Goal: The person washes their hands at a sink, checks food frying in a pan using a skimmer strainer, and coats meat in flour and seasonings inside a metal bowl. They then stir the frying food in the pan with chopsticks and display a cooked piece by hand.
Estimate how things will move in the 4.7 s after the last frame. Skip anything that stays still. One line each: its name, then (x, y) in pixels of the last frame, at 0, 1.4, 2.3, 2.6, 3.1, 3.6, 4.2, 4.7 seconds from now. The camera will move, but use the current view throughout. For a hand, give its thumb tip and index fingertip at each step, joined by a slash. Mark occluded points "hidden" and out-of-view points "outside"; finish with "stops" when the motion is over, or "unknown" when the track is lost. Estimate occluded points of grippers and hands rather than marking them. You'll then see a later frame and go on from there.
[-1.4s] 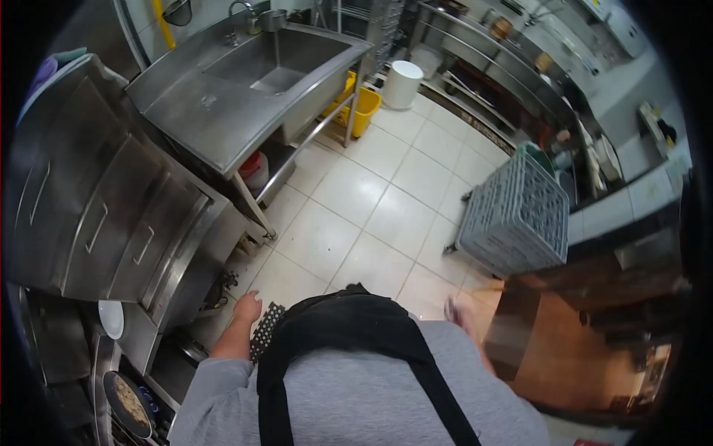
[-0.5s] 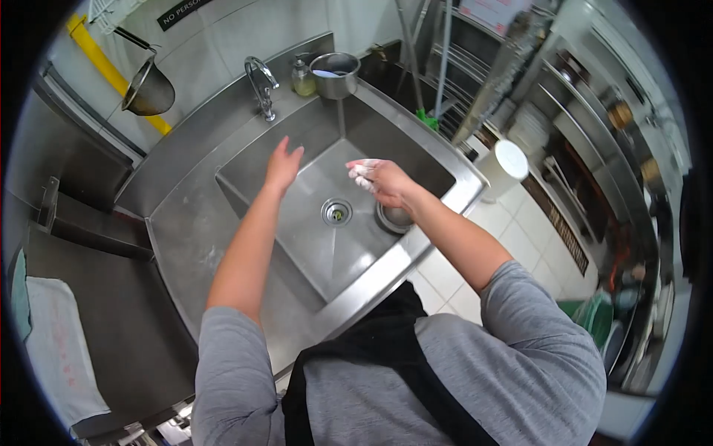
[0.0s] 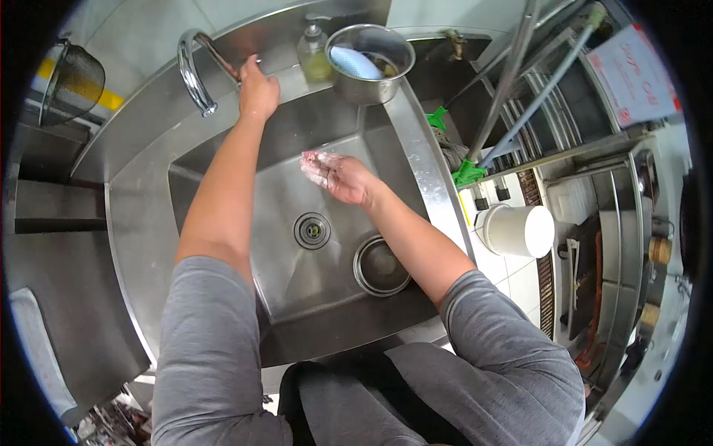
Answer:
chrome faucet handle: (250, 71) (264, 75) stops
left hand: (270, 79)/(252, 55) (267, 166)/(274, 164) (260, 155)/(269, 154) (249, 167)/(253, 154) (243, 149)/(251, 139) (249, 145)/(252, 133) (248, 142)/(248, 131) (261, 135)/(259, 127)
right hand: (322, 154)/(308, 155) (270, 177)/(264, 171) (264, 175)/(261, 164) (265, 176)/(251, 161) (260, 148)/(255, 141) (263, 138)/(254, 145) (244, 160)/(236, 148) (254, 165)/(247, 162)

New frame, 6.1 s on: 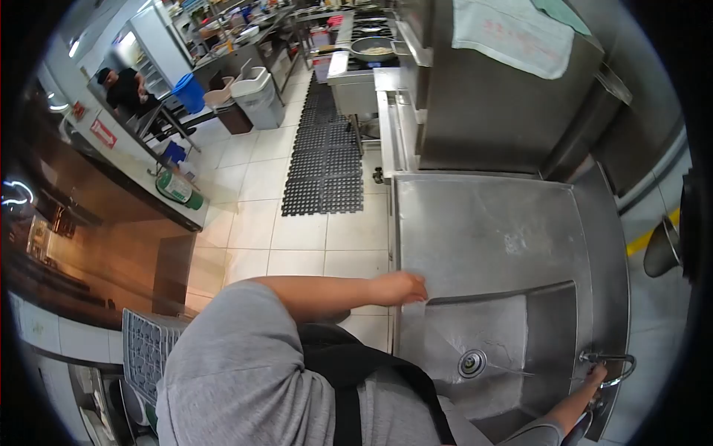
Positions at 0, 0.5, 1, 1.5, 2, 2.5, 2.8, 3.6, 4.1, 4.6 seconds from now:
left hand: (419, 302)/(420, 299) (248, 232)/(252, 225) (280, 162)/(297, 146) (216, 133)/(218, 133) (208, 153)/(209, 153) (238, 101)/(239, 98) (235, 99)/(235, 101) (275, 53)/(275, 53) (282, 48)/(280, 50) (287, 29)/(286, 29)
right hand: (599, 359)/(593, 364) (480, 422)/(482, 426) (310, 149)/(318, 155) (235, 105)/(236, 108) (289, 100)/(289, 99) (311, 119)/(315, 120) (297, 65)/(298, 67) (311, 52)/(312, 53) (351, 5)/(351, 7) outside

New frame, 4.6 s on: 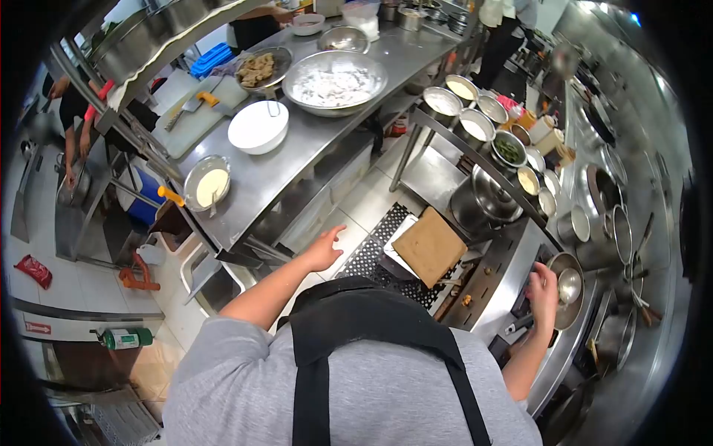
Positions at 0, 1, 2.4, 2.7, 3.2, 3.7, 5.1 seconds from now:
wire mesh skimmer strainer: (263, 68) (253, 73) (325, 182) (328, 349) (295, 441) outside (556, 365)
batch of fried meat pieces: (256, 69) (247, 78) (258, 130) stops
left hand: (340, 248)/(345, 231) (235, 290)/(239, 288) (220, 319)/(221, 313) (220, 312)/(223, 309) (212, 309)/(216, 308) (212, 341)/(216, 337) (268, 182)/(271, 177)
right hand: (535, 273)/(537, 266) (272, 122)/(274, 122) (294, 389)/(305, 366) outside/(278, 440) outside outside (524, 403)/(530, 390)

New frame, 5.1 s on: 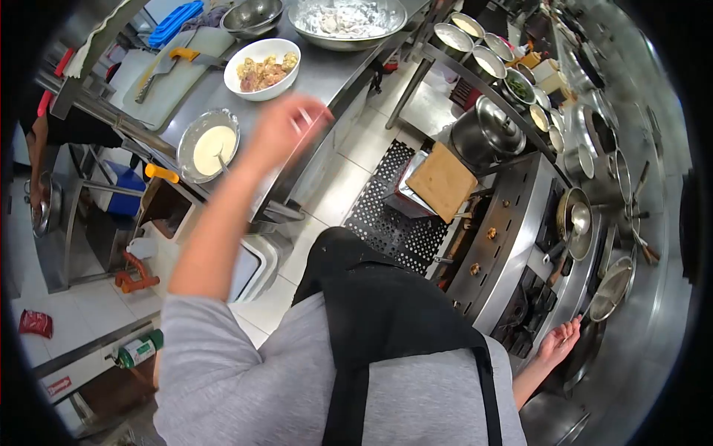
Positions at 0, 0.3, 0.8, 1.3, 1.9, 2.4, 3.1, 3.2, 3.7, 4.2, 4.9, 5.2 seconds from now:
wire mesh skimmer strainer: (610, 290) (615, 285) (613, 306) (615, 294) (611, 289) (631, 250) (644, 269) (646, 270) (656, 303) (556, 401) outside outside
left hand: (317, 124)/(318, 118) (242, 55)/(249, 47) (240, 58)/(242, 53) (232, 38)/(231, 34) (228, 38)/(232, 33) (366, 37)/(380, 14) (372, 177)/(377, 160) (361, 180)/(363, 163) (350, 185)/(353, 170) (372, 229)/(380, 221) (365, 339)/(371, 330) (342, 355)/(349, 347)
right hand: (577, 327)/(579, 315) (592, 310)/(593, 303) (604, 296)/(603, 298) (605, 283)/(604, 284) (601, 287)/(601, 288) (589, 287)/(593, 282) (624, 300)/(626, 301) (625, 297)/(628, 297) (621, 319)/(623, 318) (487, 403)/(485, 399) outside outside

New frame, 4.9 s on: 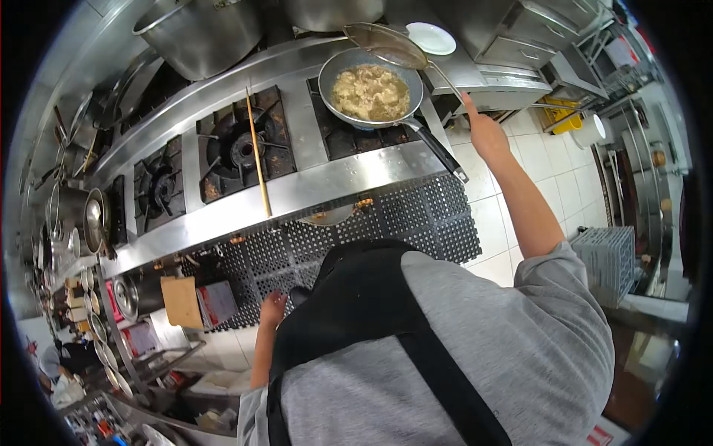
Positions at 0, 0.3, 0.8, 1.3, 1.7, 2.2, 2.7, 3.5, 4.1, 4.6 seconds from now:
wire mesh skimmer strainer: (384, 46) (394, 57) (381, 55) (382, 59) (405, 76) (384, 49) (376, 55) (377, 74) (374, 72) (378, 60)
batch of pale battered meat pieces: (370, 93) (364, 97) (373, 94) (367, 101) (380, 104) (361, 91) (359, 104) (367, 92) (365, 101) (359, 92)
left hand: (282, 298)/(277, 294) (314, 299)/(308, 294) (363, 235)/(362, 237) (453, 158)/(453, 161) (429, 168)/(431, 173) (414, 170)/(414, 174) (405, 174)/(404, 175) (410, 177)/(408, 177) stops
right hand: (478, 124)/(467, 94) (467, 126)/(461, 100) (470, 118)/(459, 95) (472, 102)/(457, 83) (505, 109)/(487, 87) (475, 90)/(459, 69) (462, 98)/(448, 77) (481, 104)/(463, 83) (477, 108)/(459, 87) (465, 93)/(450, 73)

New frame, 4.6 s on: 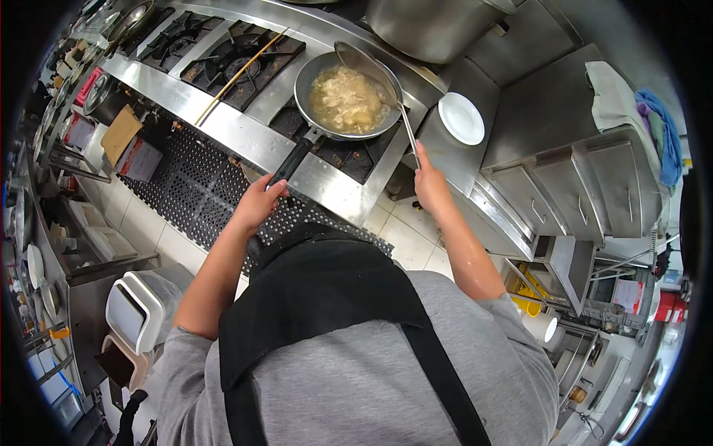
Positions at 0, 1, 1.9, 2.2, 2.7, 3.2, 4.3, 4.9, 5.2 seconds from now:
wire mesh skimmer strainer: (367, 75) (364, 76) (365, 71) (347, 77) (377, 60) (384, 68) (356, 76) (375, 70) (381, 62)
left hand: (285, 182)/(287, 181) (285, 184)/(286, 179) (283, 183)/(284, 177) (284, 182)/(286, 179) (283, 182)/(286, 179) (283, 181)/(285, 179) (276, 177)/(279, 174) (255, 267)/(251, 260) (236, 275)/(230, 267)
right hand: (422, 170)/(423, 140) (425, 188)/(426, 156) (420, 178)/(420, 146) (416, 191)/(417, 157) (428, 170)/(431, 139) (422, 172)/(427, 144) (410, 182)/(413, 150) (423, 171)/(426, 142) (423, 166)/(427, 138)

